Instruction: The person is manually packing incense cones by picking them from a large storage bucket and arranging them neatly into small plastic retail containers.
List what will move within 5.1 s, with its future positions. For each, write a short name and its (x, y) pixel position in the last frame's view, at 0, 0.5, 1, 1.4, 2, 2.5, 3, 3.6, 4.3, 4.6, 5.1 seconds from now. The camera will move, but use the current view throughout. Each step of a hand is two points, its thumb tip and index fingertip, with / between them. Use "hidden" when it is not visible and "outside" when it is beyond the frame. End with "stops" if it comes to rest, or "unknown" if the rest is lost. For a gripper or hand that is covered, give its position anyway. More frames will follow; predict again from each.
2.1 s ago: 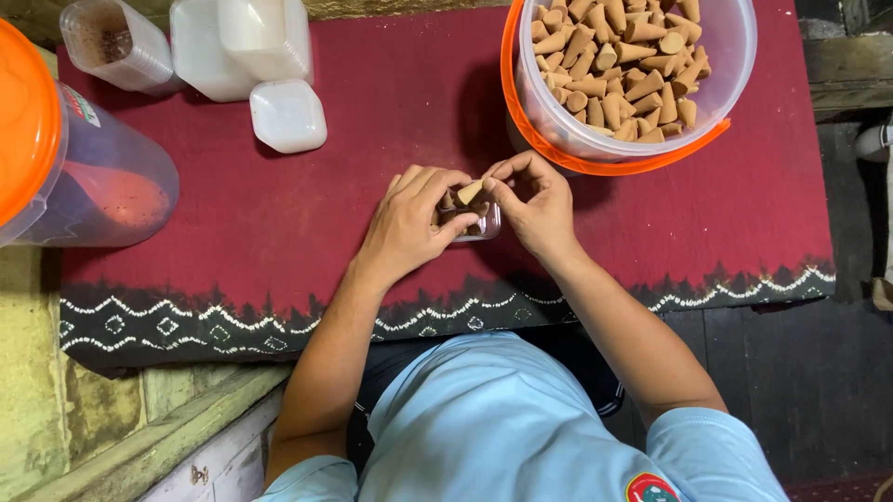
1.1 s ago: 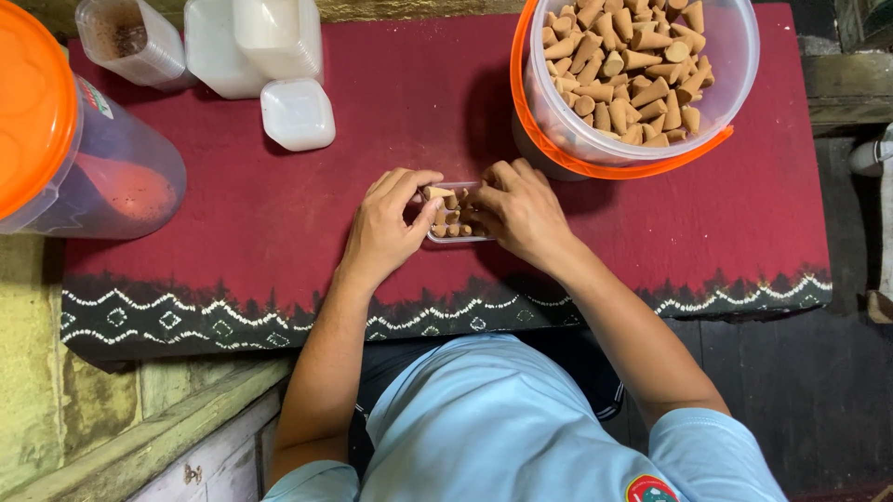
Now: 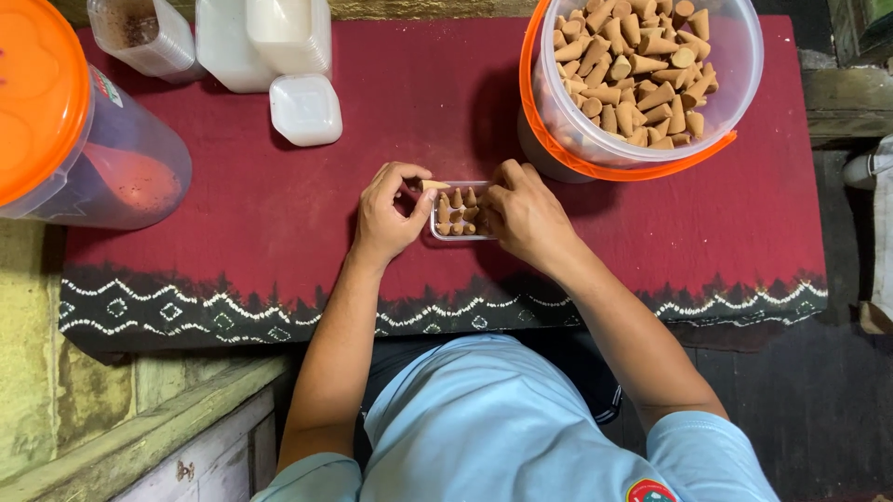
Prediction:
tan incense cone: (434, 184) (485, 188) (495, 192) (502, 194) (501, 179) (502, 185) hidden hidden (514, 186) (509, 185) hidden
left hand: (435, 188)/(429, 173) (489, 194)/(489, 179) (501, 205)/(499, 195) (501, 205)/(498, 193) (502, 197)/(498, 175) (502, 197)/(507, 183) (459, 176)/(465, 170) (467, 197)/(470, 194) (493, 194)/(491, 187) (490, 195)/(487, 189) (482, 193)/(475, 194)
right hand: (488, 214)/(492, 208) (527, 205)/(524, 203) (524, 202)/(518, 200) (512, 203)/(511, 187) (510, 195)/(508, 180) (503, 193)/(504, 188) (501, 203)/(506, 198) (495, 201)/(502, 202) (512, 197)/(518, 193) (509, 194)/(514, 192) (500, 197)/(506, 196)

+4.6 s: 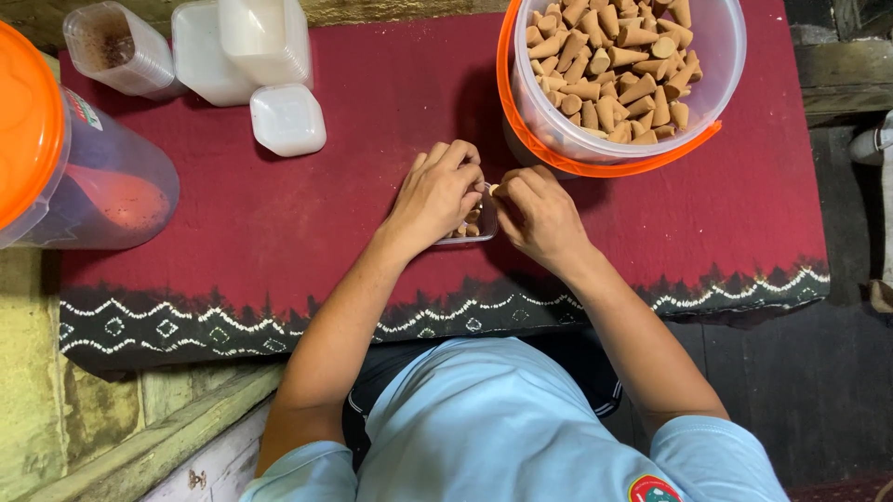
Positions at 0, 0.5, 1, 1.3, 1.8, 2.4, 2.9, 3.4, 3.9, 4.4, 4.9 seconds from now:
left hand: (477, 198)/(473, 192) (468, 196)/(462, 198) (466, 196)/(466, 191) (465, 198)/(465, 189) (464, 196)/(467, 189) (465, 194)/(464, 187) (420, 157)/(419, 166) (356, 137)/(391, 165) (380, 141)/(394, 148) stops
right hand: (494, 197)/(498, 195) (486, 200)/(492, 199) (483, 204)/(488, 197) (484, 203)/(489, 195) (483, 196)/(490, 197) (482, 200)/(490, 196) (538, 211)/(539, 207) (749, 110)/(710, 121) outside outside (602, 225)/(579, 196)

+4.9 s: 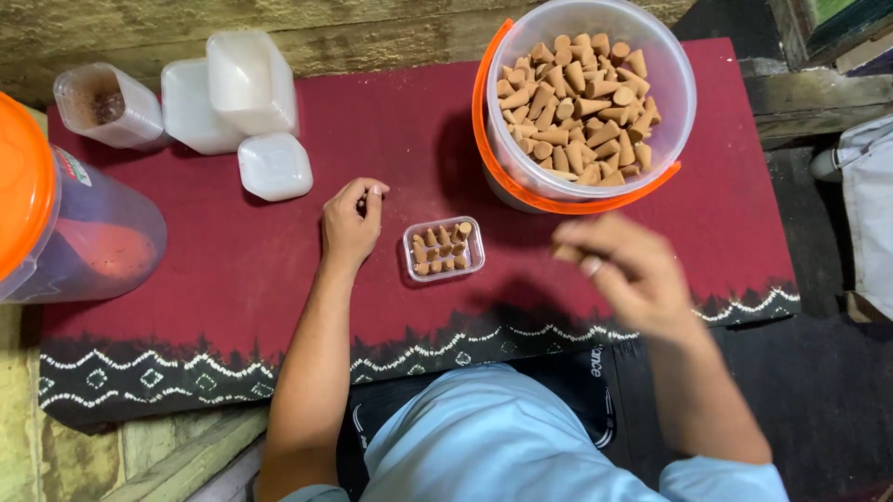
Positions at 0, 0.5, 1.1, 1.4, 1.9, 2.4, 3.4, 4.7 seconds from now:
tan incense cone: (568, 254) (501, 261) (486, 233) (478, 238) (474, 240) stops
left hand: (371, 185)/(386, 192) (369, 187)/(385, 193) (459, 254)/(456, 243) (458, 253)/(454, 243) (458, 252)/(450, 248) (449, 241)/(443, 235) (582, 104)/(578, 82) (479, 259)/(475, 245)
right hand: (580, 263)/(557, 236) (505, 267)/(509, 249) (482, 239)/(481, 221) (478, 246)/(475, 230) (477, 250)/(480, 242) (494, 250)/(501, 244) (595, 238)/(602, 242) (479, 262)/(480, 234)

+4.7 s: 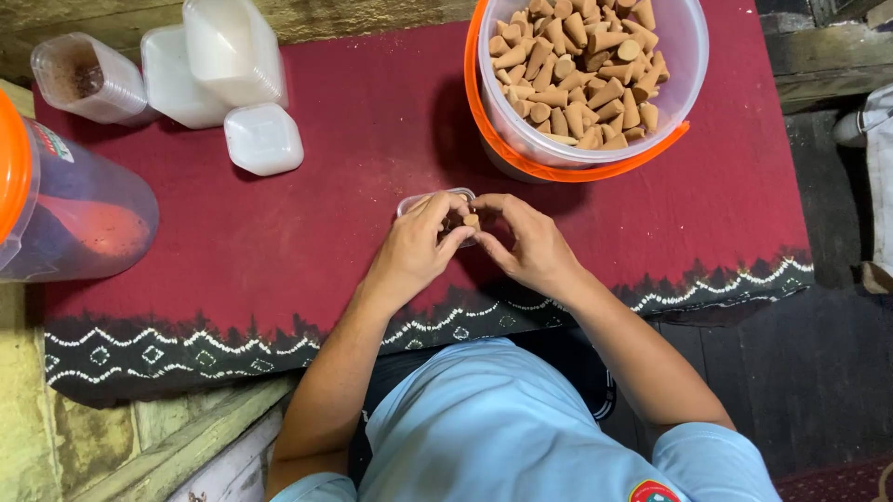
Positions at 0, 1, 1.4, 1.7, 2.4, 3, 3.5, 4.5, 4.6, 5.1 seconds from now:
tan incense cone: hidden hidden hidden hidden hidden (604, 30) (449, 213) hidden hidden hidden
left hand: (472, 230)/(468, 215) (455, 255)/(458, 239) (455, 254)/(459, 240) (410, 228)/(419, 223) (358, 211)/(365, 208) (357, 212)/(364, 209) (383, 224)/(389, 201) (404, 232)/(404, 227) stops
right hand: (473, 234)/(473, 204) (470, 239)/(465, 232) (474, 239)/(470, 234) (489, 239)/(487, 232) (661, 50)/(655, 29) (601, 42)/(600, 12) (446, 225)/(446, 207) (424, 231)/(426, 222) stops

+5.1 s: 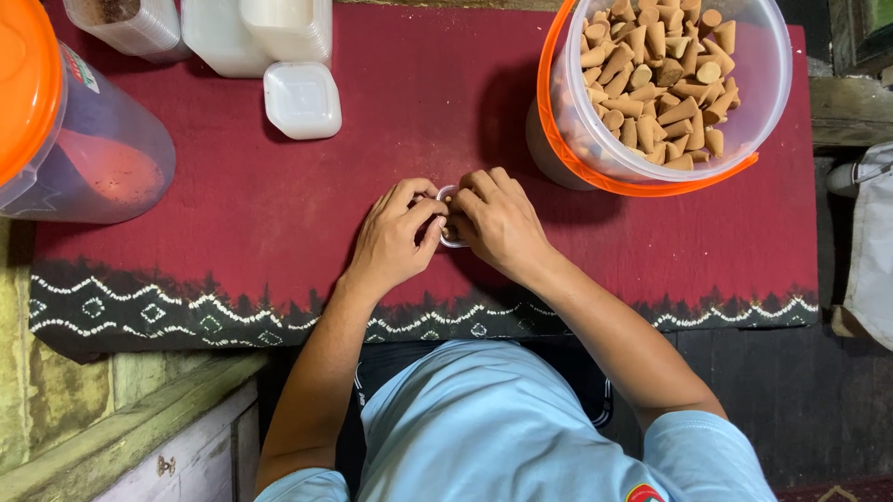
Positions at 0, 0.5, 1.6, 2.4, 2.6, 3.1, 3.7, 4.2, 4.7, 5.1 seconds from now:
clear bucket of incense cones with orange handle: (663, 84) (663, 84) (638, 74) (627, 78) (625, 80) (626, 85) (630, 87) (632, 88) (627, 83) (636, 79)
tan incense cone: hidden hidden hidden (650, 39) (518, 166) (483, 206) hidden hidden (487, 205) (487, 205)
left hand: (442, 218)/(443, 214) (428, 210)/(436, 204) (636, 50)/(636, 32) (624, 53)/(660, 20) (496, 156)/(505, 155) (476, 208)/(473, 207) (471, 217)/(471, 212) (473, 215)/(469, 214) (471, 164)/(463, 170) (627, 62)/(621, 55)
right hand: (456, 216)/(462, 211) (505, 227)/(515, 224) (768, 31)/(750, 0) (766, 31)/(743, 33) (759, 30)/(746, 52) (765, 38)/(742, 56) (757, 40)/(743, 54) (760, 38)/(742, 44) (757, 37)/(742, 60) (770, 35)/(781, 15)

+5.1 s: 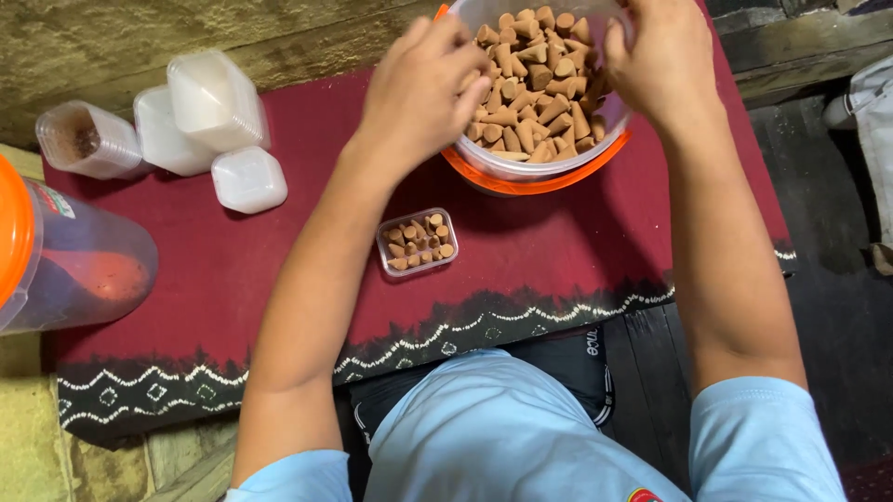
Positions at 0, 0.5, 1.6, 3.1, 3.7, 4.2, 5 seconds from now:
tan incense cone: hidden hidden (420, 40) hidden (427, 231) stops
left hand: (486, 80)/(481, 76) (516, 58)/(527, 65) (413, 40)/(412, 40) (430, 240)/(420, 241) (428, 242)/(419, 234) (397, 217)/(398, 215) (513, 78)/(512, 55)
right hand: (619, 21)/(622, 1) (543, 119)/(574, 147) (547, 116)/(572, 142) (550, 116)/(577, 147) (551, 116)/(578, 147) (563, 106)/(558, 118) (611, 7)/outside

